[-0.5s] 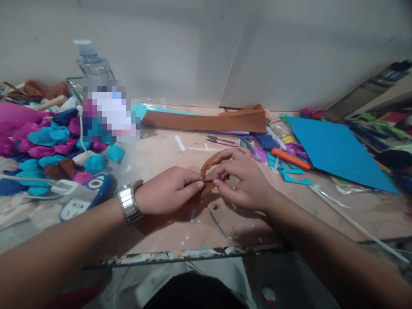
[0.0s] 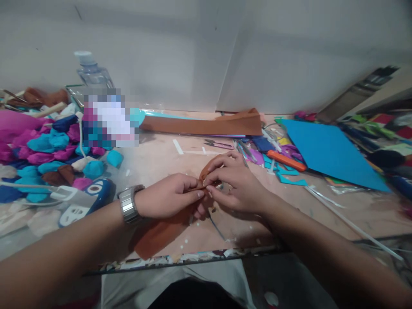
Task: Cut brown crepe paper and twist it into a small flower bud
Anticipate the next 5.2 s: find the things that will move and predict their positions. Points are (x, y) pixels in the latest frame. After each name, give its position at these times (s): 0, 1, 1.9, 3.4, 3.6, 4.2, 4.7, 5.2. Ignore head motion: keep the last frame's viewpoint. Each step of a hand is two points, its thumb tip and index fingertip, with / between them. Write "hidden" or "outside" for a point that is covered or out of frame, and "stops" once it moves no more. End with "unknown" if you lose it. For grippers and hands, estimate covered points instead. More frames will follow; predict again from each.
brown crepe paper strip: (202, 183) (200, 177) (196, 177) (196, 177) (197, 178) (200, 183) (198, 175) (200, 172)
left hand: (211, 192)/(207, 207) (214, 184)/(204, 198) (191, 196)/(196, 193) (210, 191)/(210, 211) (207, 192)/(211, 211) (203, 195)/(207, 203) (208, 189)/(199, 200) (200, 189)/(197, 194)

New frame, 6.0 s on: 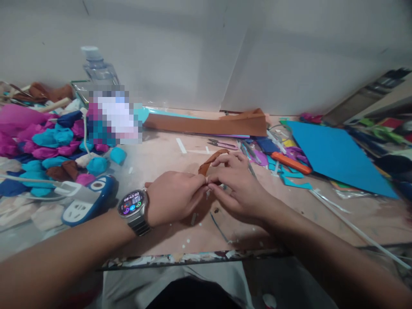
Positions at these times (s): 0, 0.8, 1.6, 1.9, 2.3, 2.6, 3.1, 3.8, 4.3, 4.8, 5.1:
brown crepe paper strip: (203, 171) (205, 176) (201, 175) (197, 171) (198, 171) (200, 171) (199, 163) (190, 167) (197, 167) stops
left hand: (203, 188)/(200, 190) (219, 193)/(213, 211) (212, 193)/(206, 209) (212, 191)/(205, 208) (197, 200)/(210, 201) (205, 191)/(207, 198) (211, 186)/(203, 200) (205, 185)/(200, 191) (203, 188)/(200, 195) (206, 189)/(203, 195) (209, 189)/(203, 203)
right hand: (212, 184)/(210, 188) (214, 193)/(217, 198) (212, 191)/(209, 193) (209, 189)/(208, 192) (209, 188)/(204, 188) (209, 188)/(205, 189) (209, 184)/(207, 186) (214, 181)/(211, 185) (212, 185)/(212, 187) stops

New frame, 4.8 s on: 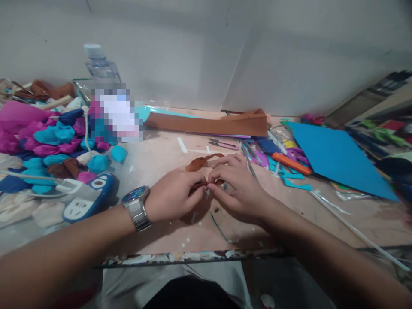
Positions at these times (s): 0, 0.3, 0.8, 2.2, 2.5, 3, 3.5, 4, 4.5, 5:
left hand: (207, 188)/(203, 194) (210, 189)/(204, 202) (207, 189)/(210, 206) (217, 184)/(210, 196) (215, 184)/(205, 196) (208, 185)/(202, 195) (201, 184)/(200, 188) (203, 185)/(200, 188) (206, 186)/(206, 196) (205, 205)/(212, 213)
right hand: (210, 185)/(212, 186) (213, 185)/(212, 185) (215, 184)/(215, 186) (210, 189)/(208, 191) (211, 188)/(207, 189) (211, 183)/(209, 185) (215, 182)/(212, 185) (211, 181)/(210, 184) (215, 183)/(217, 188) (219, 188)/(222, 192)

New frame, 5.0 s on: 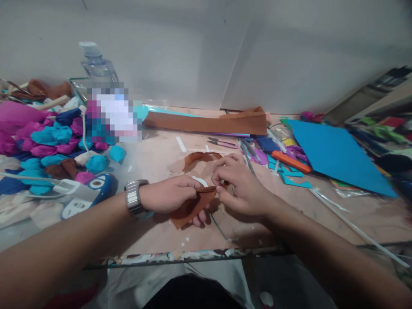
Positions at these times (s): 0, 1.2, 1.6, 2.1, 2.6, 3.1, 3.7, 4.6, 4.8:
brown crepe paper strip: (190, 161) (186, 164) (190, 164) (200, 160) (197, 159) (196, 159) (196, 159) (192, 155) (190, 154)
left hand: (204, 204)/(211, 212) (215, 195)/(206, 206) (211, 188)/(204, 198) (210, 184)/(203, 197) (204, 183)/(200, 185) (204, 183)/(201, 183) (204, 184)/(202, 183) (203, 187)/(198, 190) (206, 191)/(199, 202)
right hand: (218, 187)/(222, 191) (210, 189)/(207, 192) (210, 191)/(207, 192) (211, 182)/(209, 185) (212, 179)/(210, 182) (212, 180)/(210, 182) (212, 181)/(211, 184) (211, 183)/(209, 187) (213, 183)/(212, 188)

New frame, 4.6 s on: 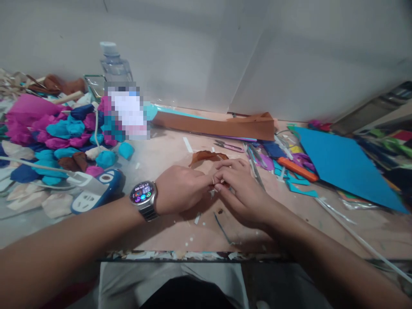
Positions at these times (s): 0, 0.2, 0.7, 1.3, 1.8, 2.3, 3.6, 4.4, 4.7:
left hand: (210, 188)/(205, 191) (214, 192)/(206, 203) (202, 189)/(199, 194) (203, 189)/(199, 193) (211, 187)/(204, 199) (218, 190)/(211, 202) (209, 190)/(198, 202) (200, 192)/(201, 195) (205, 200)/(209, 201)

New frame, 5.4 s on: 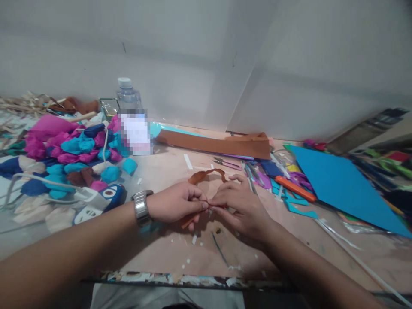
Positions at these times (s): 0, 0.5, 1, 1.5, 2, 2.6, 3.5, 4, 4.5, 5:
brown crepe paper strip: (199, 176) (199, 177) (201, 176) (199, 172) (202, 172) (204, 172) (206, 170) (204, 171) stops
left hand: (218, 205)/(205, 213) (214, 205)/(202, 217) (207, 201)/(203, 205) (208, 203)/(203, 205) (213, 199)/(206, 214) (210, 203)/(208, 204) (207, 206)/(204, 216) (212, 212)/(208, 225) (214, 200)/(210, 215) (212, 202)/(209, 209)
right hand: (211, 208)/(209, 208) (211, 206)/(209, 208) (216, 200)/(215, 203) (217, 201)/(214, 204) (213, 202)/(211, 202) (219, 200)/(218, 203) (219, 203)/(218, 205) (213, 205)/(211, 206) (213, 205)/(210, 205) (213, 202)/(214, 202)

